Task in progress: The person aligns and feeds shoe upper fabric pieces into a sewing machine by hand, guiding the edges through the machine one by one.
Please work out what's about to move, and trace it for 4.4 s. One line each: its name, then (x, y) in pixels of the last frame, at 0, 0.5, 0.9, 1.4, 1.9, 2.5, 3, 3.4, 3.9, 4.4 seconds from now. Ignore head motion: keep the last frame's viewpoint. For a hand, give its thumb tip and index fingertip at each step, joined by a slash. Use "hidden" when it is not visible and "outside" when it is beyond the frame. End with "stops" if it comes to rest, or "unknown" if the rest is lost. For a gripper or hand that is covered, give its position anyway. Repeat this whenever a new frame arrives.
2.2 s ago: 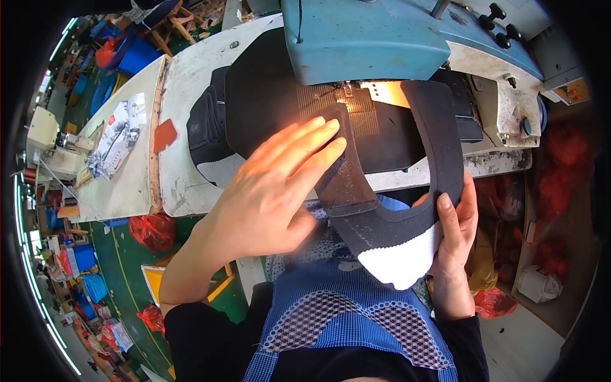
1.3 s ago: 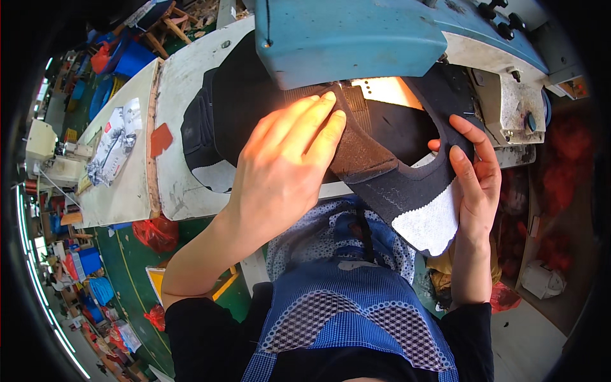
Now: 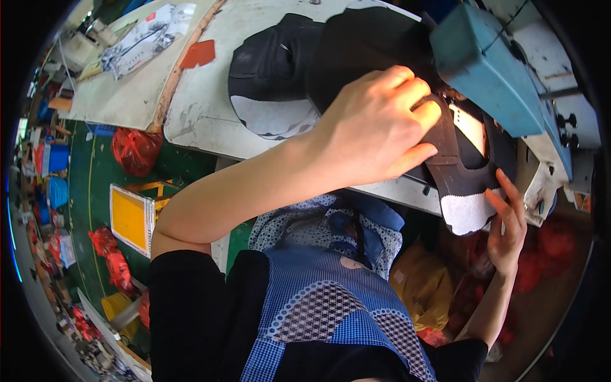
black shoe upper with white toe: (465, 180) (467, 169) (464, 159) (464, 145) (460, 136) (460, 132) (456, 130) (452, 129) (442, 129) (436, 121)
left hand: (425, 151)/(424, 111) (424, 136)/(421, 100) (415, 123)/(412, 89) (412, 109)/(408, 84) (407, 110)/(423, 98) (410, 102)/(415, 90) (408, 100)/(401, 81) (411, 100)/(419, 76) (401, 82)/(409, 67) (398, 86)/(408, 68)
right hand: (502, 216)/(488, 192) (499, 215)/(490, 188) (493, 210)/(488, 181) (491, 204)/(489, 170) (486, 194)/(485, 162) unknown

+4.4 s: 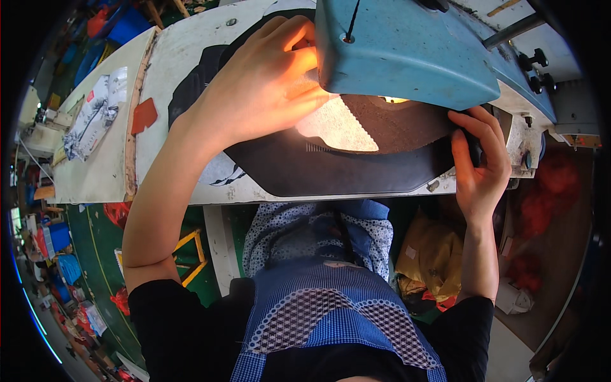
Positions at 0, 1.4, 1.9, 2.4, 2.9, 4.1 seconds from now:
black shoe upper with white toe: (368, 113) (365, 114) (357, 117) (351, 113) (342, 106) (309, 32)
left hand: (313, 92)/(317, 69) (328, 86)/(319, 72) (325, 88)/(329, 52) (330, 99)/(320, 64) (336, 111)/(326, 71) (190, 111)/(169, 108)
right hand: (458, 133)/(453, 112) (432, 167)/(425, 150) (405, 175)/(397, 152) (389, 166)/(381, 148) (372, 162)/(370, 138) (391, 216)/(387, 200)

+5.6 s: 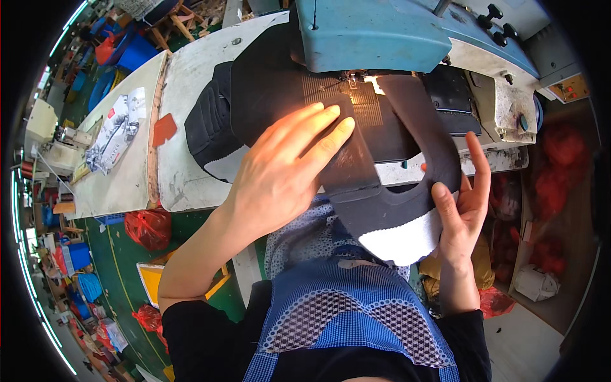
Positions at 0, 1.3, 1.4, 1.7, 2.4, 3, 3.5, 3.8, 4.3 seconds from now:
black shoe upper with white toe: (396, 208) (419, 159) (420, 155) (414, 143) (395, 116) (382, 99) (379, 96) stops
left hand: (298, 166)/(344, 125) (359, 151)/(351, 102) (359, 149)/(348, 102) (348, 131)/(336, 98) (334, 111)/(323, 77) (321, 98)/(334, 81) (321, 90)/(320, 79) (319, 89)/(318, 79) (311, 89)/(309, 78)
right hand: (432, 189)/(450, 141) (476, 169)/(468, 133) (479, 174)/(468, 136) (477, 164)/(450, 143) (457, 150)/(436, 123) (443, 136)/(425, 111) (441, 137)/(422, 110) (442, 137)/(424, 111) (435, 139)/(419, 111)

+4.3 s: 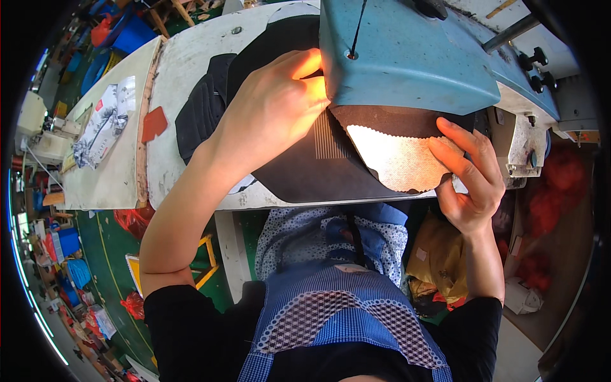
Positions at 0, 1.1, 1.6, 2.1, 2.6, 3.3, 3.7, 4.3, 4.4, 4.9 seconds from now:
black shoe upper with white toe: (396, 122) (385, 123) (377, 125) (372, 124) (370, 120) (371, 124) (364, 124) (357, 120) (354, 121) (347, 112)
left hand: (320, 103)/(320, 90) (327, 105)/(317, 85) (316, 95)/(315, 77) (319, 103)/(319, 80) (323, 96)/(326, 68) (329, 94)/(317, 78) (323, 86)/(321, 67) (327, 99)/(319, 66) (327, 105)/(317, 68) (338, 118)/(326, 83)
right hand: (446, 169)/(436, 141) (420, 183)/(413, 146) (458, 149)/(448, 120) (468, 141)/(461, 121) (469, 146)/(464, 128) (438, 175)/(429, 158) (421, 183)/(413, 162) (402, 175)/(389, 153) (398, 177)/(385, 152) (382, 168)/(375, 138)

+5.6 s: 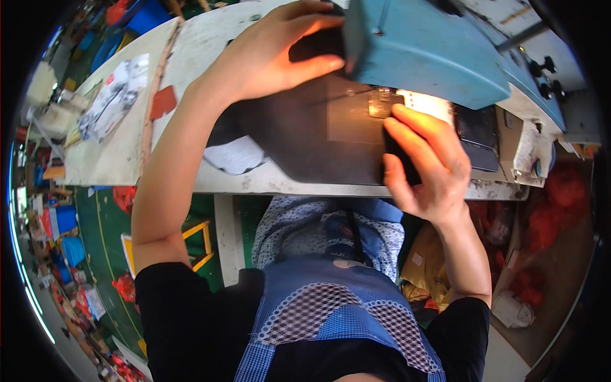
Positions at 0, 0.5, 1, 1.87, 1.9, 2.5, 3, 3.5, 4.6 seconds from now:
black shoe upper with white toe: (320, 43) (300, 9) hidden hidden hidden hidden hidden hidden hidden
black shoe upper with white toe: (227, 132) (227, 111) (227, 235) (413, 219) (413, 217) (421, 208) (429, 203) (433, 189) (419, 140)
left hand: (329, 56)/(330, 16) (203, 120)/(184, 127) (193, 325)/(93, 176) (330, 155)/(376, 127) (334, 154)/(375, 126) (337, 160)/(384, 128) (342, 160)/(392, 126) (364, 166)/(379, 127) (363, 123)/(360, 89)
right hand: (393, 154)/(393, 122) (363, 236)/(355, 223) (363, 268)/(318, 210) (468, 204)/(469, 176) (469, 202)/(470, 174) (469, 185)/(475, 160) (472, 179)/(486, 153) (485, 186)/(493, 156) (471, 182)/(458, 151)

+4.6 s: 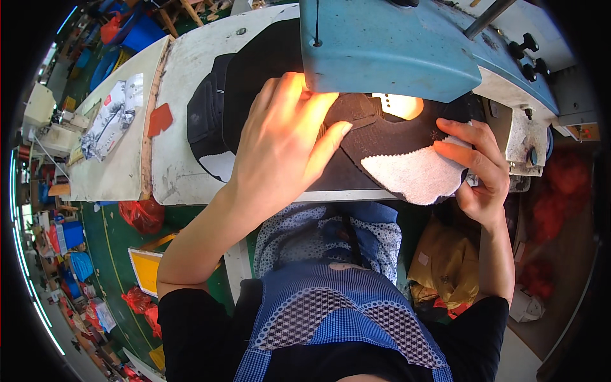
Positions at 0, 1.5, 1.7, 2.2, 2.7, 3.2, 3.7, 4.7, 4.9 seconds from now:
black shoe upper with white toe: (399, 138) (386, 114) (385, 114) (381, 116) (371, 118) (363, 117) stops
left hand: (338, 128)/(331, 96) (324, 106)/(319, 99) (321, 106)/(318, 99) (326, 100)/(317, 83) (320, 102)/(313, 79) (312, 92)/(318, 71) (317, 94)/(319, 74) (313, 93)/(316, 69) (313, 80)/(314, 60)
right hand: (456, 175)/(439, 145) (436, 162)/(423, 132) (436, 160)/(423, 132) (422, 176)/(408, 140) (434, 157)/(420, 122) (436, 142)/(426, 118) (427, 153)/(417, 121) (449, 156)/(438, 138) (431, 162)/(429, 148)

